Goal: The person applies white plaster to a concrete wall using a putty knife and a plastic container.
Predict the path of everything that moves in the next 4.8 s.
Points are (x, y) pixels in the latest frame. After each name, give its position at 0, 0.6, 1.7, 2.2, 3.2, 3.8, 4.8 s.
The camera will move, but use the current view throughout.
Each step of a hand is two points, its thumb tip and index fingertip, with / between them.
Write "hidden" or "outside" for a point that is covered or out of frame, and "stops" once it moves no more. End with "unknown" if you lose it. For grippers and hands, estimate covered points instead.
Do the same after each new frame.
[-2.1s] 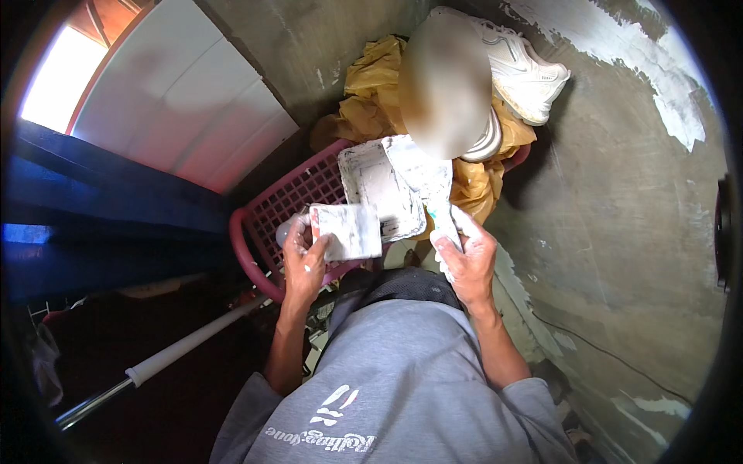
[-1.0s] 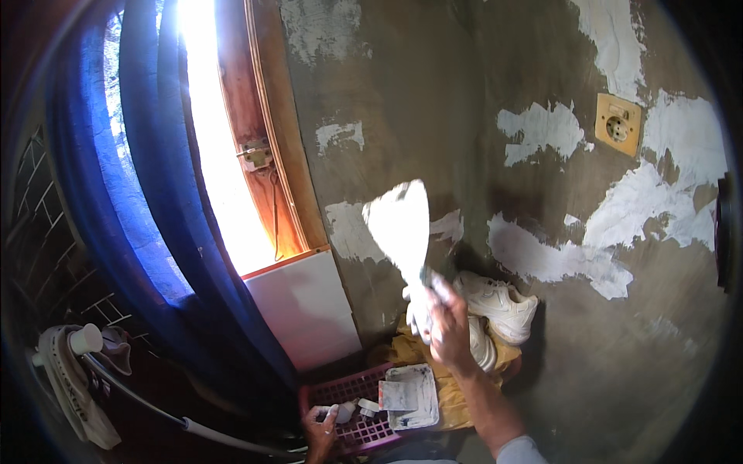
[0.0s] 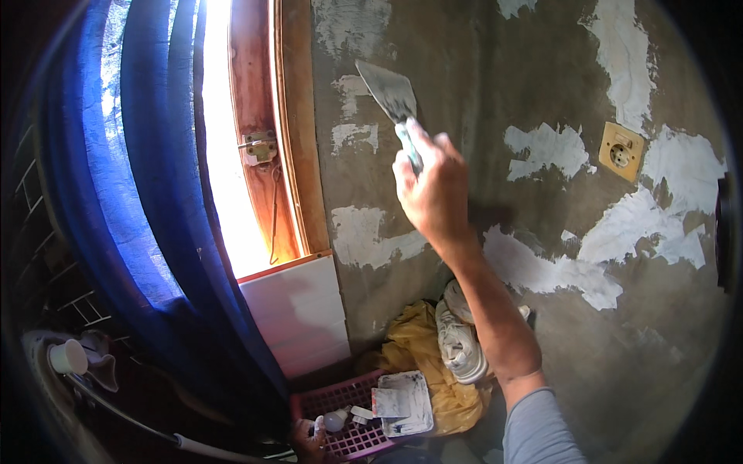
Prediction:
putty knife with teal handle: (397, 108) (390, 121) (386, 132) (380, 181) (380, 171) (372, 172) (385, 82)
right hand: (409, 156)/(412, 123) (401, 171)/(403, 138) (399, 178)/(397, 151) (395, 226)/(395, 198) (389, 215)/(389, 190) (382, 221)/(380, 199) (395, 117)/(400, 88)

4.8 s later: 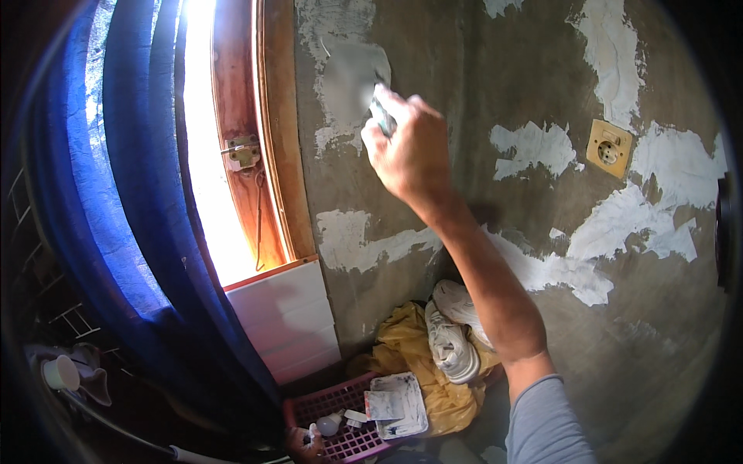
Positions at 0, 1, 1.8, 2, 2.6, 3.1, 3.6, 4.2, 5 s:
putty knife with teal handle: (366, 84) (350, 200) (407, 122) (397, 20) (360, 147) (355, 127) (424, 386) (426, 406) (414, 407)
left hand: (309, 425)/(307, 436) (313, 428)/(309, 440) (331, 429)/(314, 436) (315, 426)/(306, 424) (312, 426)/(307, 430) (315, 430)/(311, 440) (325, 427)/(323, 426) (368, 408)/(358, 403) (378, 423)/(371, 421)
right hand: (376, 119)/(381, 90) (371, 246)/(366, 223) (419, 170)/(425, 140) (400, 53)/(415, 36) (375, 197)/(369, 172) (369, 171)/(369, 147) (443, 405)/(435, 393) (434, 431)/(431, 420) (425, 432)/(428, 418)

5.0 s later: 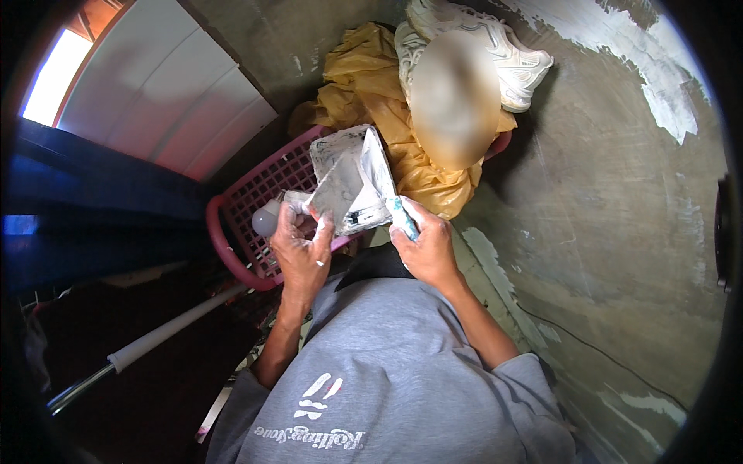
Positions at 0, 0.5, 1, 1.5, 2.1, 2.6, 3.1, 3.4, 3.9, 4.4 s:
putty knife with teal handle: (382, 182) (369, 197) (376, 213) (360, 211) (365, 203) (381, 181) (375, 221) (356, 227) (369, 201) (382, 207)
rectangular scraper with red edge: (333, 191) (341, 183) (319, 188) (304, 185) (313, 199) (319, 201) (310, 193) (316, 192) (337, 212) (310, 224)
left hand: (327, 213)/(316, 212) (342, 212)/(330, 210) (311, 207)/(301, 211) (297, 209)/(288, 209) (304, 217)/(296, 208) (300, 218)/(292, 202) (303, 206)/(312, 199) (310, 201)/(320, 199) (321, 215)/(330, 211) (277, 229)/(262, 209)
right hand: (397, 226)/(402, 201) (382, 245)/(386, 212) (403, 267)/(401, 239) (387, 260)/(382, 231) (395, 256)/(388, 226) (406, 224)/(407, 193) (404, 276)/(405, 241) (386, 280)/(388, 245) (387, 245)/(392, 213) (403, 247)/(397, 236)

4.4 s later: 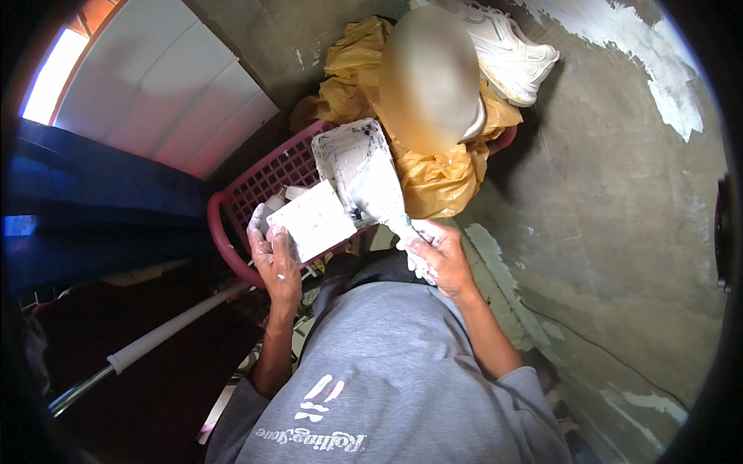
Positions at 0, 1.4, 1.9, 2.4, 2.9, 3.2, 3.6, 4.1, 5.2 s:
putty knife with teal handle: (385, 203) (345, 221) (330, 221) (331, 237) (340, 231) (335, 231) (336, 225) (338, 225) (308, 209)
rectangular scraper with red edge: (312, 220) (385, 199) (393, 209) (357, 222) (363, 194) (385, 182) (392, 174) (357, 196) (383, 173)
left hand: (279, 226)/(263, 205) (355, 243)/(371, 240) (339, 246)/(346, 243) (343, 260)/(349, 254) (350, 261)/(350, 263) (342, 261)/(345, 263) (345, 259)/(343, 261) (347, 250)/(345, 251) (341, 234)/(329, 224)
right hand: (407, 244)/(402, 232) (391, 242)/(377, 233) (418, 236)/(420, 212) (362, 266)/(352, 240) (378, 225)/(370, 202) (404, 197)/(406, 180) (408, 192)/(410, 173) (373, 228)/(368, 208) (390, 159)/(399, 142)

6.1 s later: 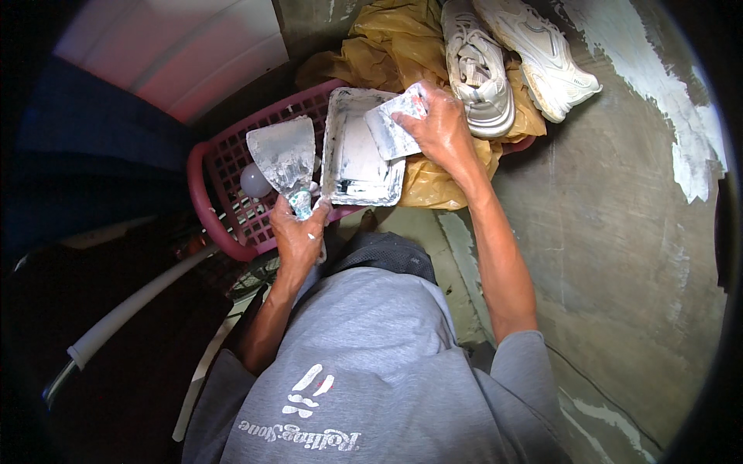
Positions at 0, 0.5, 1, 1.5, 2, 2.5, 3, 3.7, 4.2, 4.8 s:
putty knife with teal handle: (290, 172) (283, 174) (281, 175) (282, 175) (279, 178) (282, 182) (282, 183) (281, 186) (283, 186) (276, 192)
rectangular scraper with red edge: (395, 126) (390, 129) (389, 125) (378, 116) (387, 110) (366, 175) (376, 172) (381, 173) (361, 172) (394, 173)
left hand: (325, 199)/(312, 189) (319, 196)/(310, 192) (320, 194)/(310, 185) (319, 192)/(311, 188) (319, 192)/(312, 189) (322, 192)/(313, 190) (322, 193)/(314, 191) (322, 195)/(313, 191) (324, 197)/(317, 193) (315, 206)/(306, 202)
right hand: (399, 115)/(415, 100) (393, 115)/(407, 108) (388, 112)/(401, 107) (374, 125)/(375, 114) (388, 112)/(391, 103) (372, 171)/(378, 164) (380, 165)/(386, 167) (385, 167)/(393, 162) (368, 164)/(371, 163) (414, 165)/(407, 158)

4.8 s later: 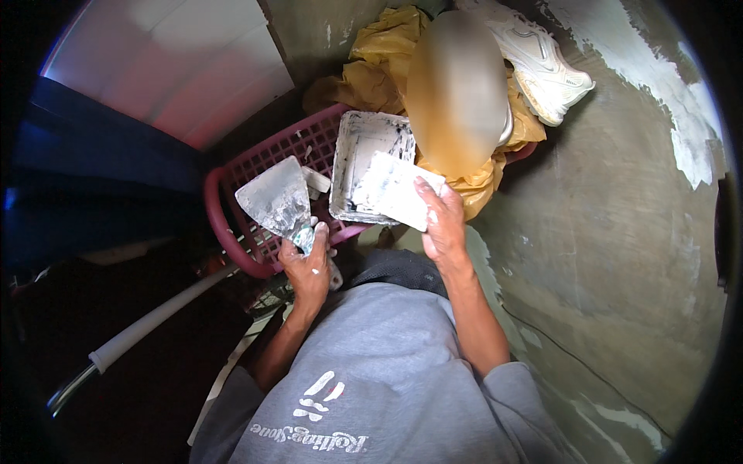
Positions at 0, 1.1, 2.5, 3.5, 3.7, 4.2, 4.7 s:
putty knife with teal handle: (288, 215) (342, 172) (349, 177) stops
rectangular scraper with red edge: (399, 190) (434, 185) hidden hidden hidden hidden hidden
left hand: (326, 226)/(317, 223) (327, 191)/(331, 153) (238, 222)/(228, 209) stops
right hand: (418, 181)/(411, 175) (453, 202)/(447, 185) unknown

